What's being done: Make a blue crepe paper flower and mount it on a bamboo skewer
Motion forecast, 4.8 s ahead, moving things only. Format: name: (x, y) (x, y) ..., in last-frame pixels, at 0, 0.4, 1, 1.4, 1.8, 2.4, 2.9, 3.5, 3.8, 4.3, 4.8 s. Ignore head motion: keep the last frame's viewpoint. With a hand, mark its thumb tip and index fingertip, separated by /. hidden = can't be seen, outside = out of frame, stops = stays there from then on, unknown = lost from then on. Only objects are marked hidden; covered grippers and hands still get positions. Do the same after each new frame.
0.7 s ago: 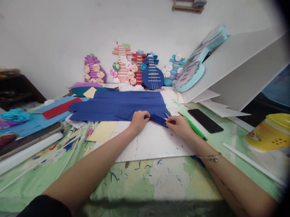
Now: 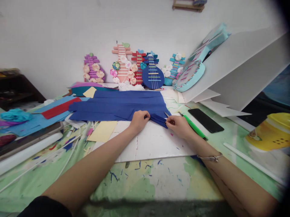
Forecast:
left hand: (148, 118)/(150, 118) (148, 118)/(150, 118) (148, 119)/(150, 115) (150, 122)/(155, 116) (154, 122)/(155, 110) (156, 124)/(160, 115) (156, 125)/(161, 116) (155, 123)/(160, 115) (154, 120)/(159, 114) (152, 116)/(159, 112) (155, 122)/(162, 116)
right hand: (167, 124)/(166, 126) (164, 127)/(165, 126) (168, 124)/(166, 126) (165, 126)/(164, 127) (167, 124)/(165, 126) (168, 125)/(167, 128) (169, 123)/(169, 128) (168, 123)/(167, 124) (169, 119)/(171, 120) (171, 122)/(170, 125) (170, 124)/(168, 126)

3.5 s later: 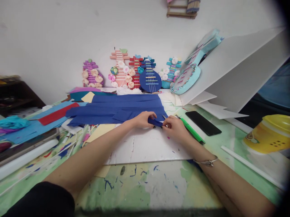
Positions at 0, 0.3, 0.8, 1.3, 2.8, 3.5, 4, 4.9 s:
left hand: (152, 127)/(157, 119) (151, 123)/(156, 117) (149, 119)/(156, 115) (152, 126)/(159, 120) (152, 127)/(153, 126) (150, 128)/(150, 127) (153, 128)/(153, 127) (151, 128)/(155, 127)
right hand: (165, 127)/(164, 128) (165, 123)/(167, 123) (168, 126)/(166, 128) (167, 127)/(165, 129) (164, 128)/(161, 127) (164, 129)/(163, 130) (159, 131)/(158, 130) (163, 128)/(158, 129)

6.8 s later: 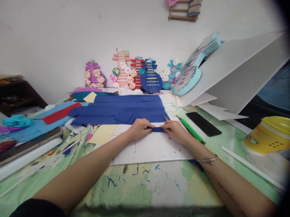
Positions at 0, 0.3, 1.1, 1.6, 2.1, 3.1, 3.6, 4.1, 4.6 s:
small blue crepe paper piece: (158, 130) (158, 130) (157, 116) (157, 117) (155, 118) (133, 118) (143, 128) (144, 140) (145, 145)
gold-handled scissors: (167, 122) (168, 122) (175, 129) stops
green utility knife: (192, 131) (192, 131) (185, 122) (182, 119) (160, 120) stops
left hand: (151, 129)/(156, 128) (152, 129)/(155, 128) (154, 113)/(155, 112) (152, 119)/(154, 119) (152, 119)/(154, 120) (130, 120)/(133, 120) (138, 128)/(139, 128) (138, 157)/(142, 147) (125, 136)/(125, 136)
right hand: (165, 128)/(158, 129) (165, 130)/(158, 130) (187, 125)/(190, 120) (182, 124)/(185, 126) (159, 124)/(160, 122) (169, 120)/(165, 115) (151, 133)/(149, 119) (157, 145)/(153, 147) (167, 127)/(166, 129)

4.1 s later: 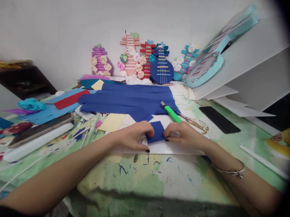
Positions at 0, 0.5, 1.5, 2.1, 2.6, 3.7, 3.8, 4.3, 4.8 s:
small blue crepe paper piece: (155, 132) (157, 137) (157, 137) (157, 137) (157, 137) (164, 137) (165, 136) (163, 134) (160, 134)
blue crepe paper strip: (140, 114) (140, 114) (140, 114) (140, 114) (140, 116) (159, 126) (160, 125) (157, 125) (154, 126)
gold-handled scissors: (193, 122) (193, 122) (197, 123) (184, 120) (183, 123) (189, 122) (188, 122) (184, 124) (176, 128)
left hand: (150, 148)/(153, 139) (135, 126)/(135, 126) (145, 126)/(146, 127) (148, 127)/(147, 129) (131, 112)/(134, 111) (165, 128)/(163, 120) (167, 127)/(164, 122) (160, 118)/(158, 123) (161, 118)/(158, 122)
right hand: (169, 137)/(165, 140) (181, 120)/(179, 122) (192, 123)/(196, 118) (176, 121)/(179, 118) (172, 123)/(176, 122) (170, 123)/(176, 121) (169, 126)/(174, 123) (174, 126)/(172, 129) (169, 132)/(173, 138)

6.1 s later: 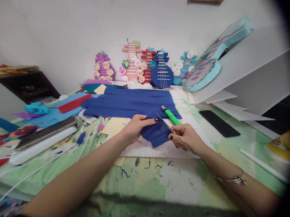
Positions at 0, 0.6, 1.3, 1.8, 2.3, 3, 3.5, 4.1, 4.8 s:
small blue crepe paper piece: (158, 135) (157, 135) (161, 139) (160, 140) (153, 132) (153, 128) (152, 129) stops
left hand: (159, 121)/(157, 123) (159, 121)/(157, 123) (161, 122)/(160, 124) (164, 129)/(163, 128) (158, 121)/(155, 119) stops
right hand: (166, 138)/(171, 141) (165, 138)/(171, 141) (167, 133)/(168, 134) (166, 134)/(173, 138) (169, 132)/(175, 139) (166, 136)/(173, 141) stops

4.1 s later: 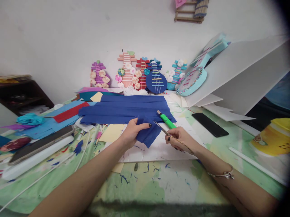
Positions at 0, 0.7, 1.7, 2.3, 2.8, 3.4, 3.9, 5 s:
small blue crepe paper piece: (150, 136) (150, 136) (155, 141) (155, 141) (155, 142) (155, 143) (155, 143) (157, 157)
blue crepe paper strip: (147, 130) (147, 131) (151, 135) (151, 135) (151, 136) (151, 137) (151, 136) (152, 148)
gold-handled scissors: (169, 134) (168, 135) (169, 135) (168, 137) (169, 138) (169, 138) (168, 135) (186, 128)
left hand: (153, 125)/(150, 122) (152, 125)/(150, 123) (157, 131)/(155, 129) (157, 132)/(155, 129) (157, 133)/(155, 131) (157, 133)/(155, 131) (157, 133)/(155, 130) (154, 135)/(152, 131)
right hand: (163, 139)/(168, 144) (162, 140)/(169, 144) (163, 140)/(171, 143) (161, 143)/(171, 145) (161, 144)/(172, 145) (163, 144)/(170, 147) (162, 142)/(171, 144) (186, 128)/(183, 126)

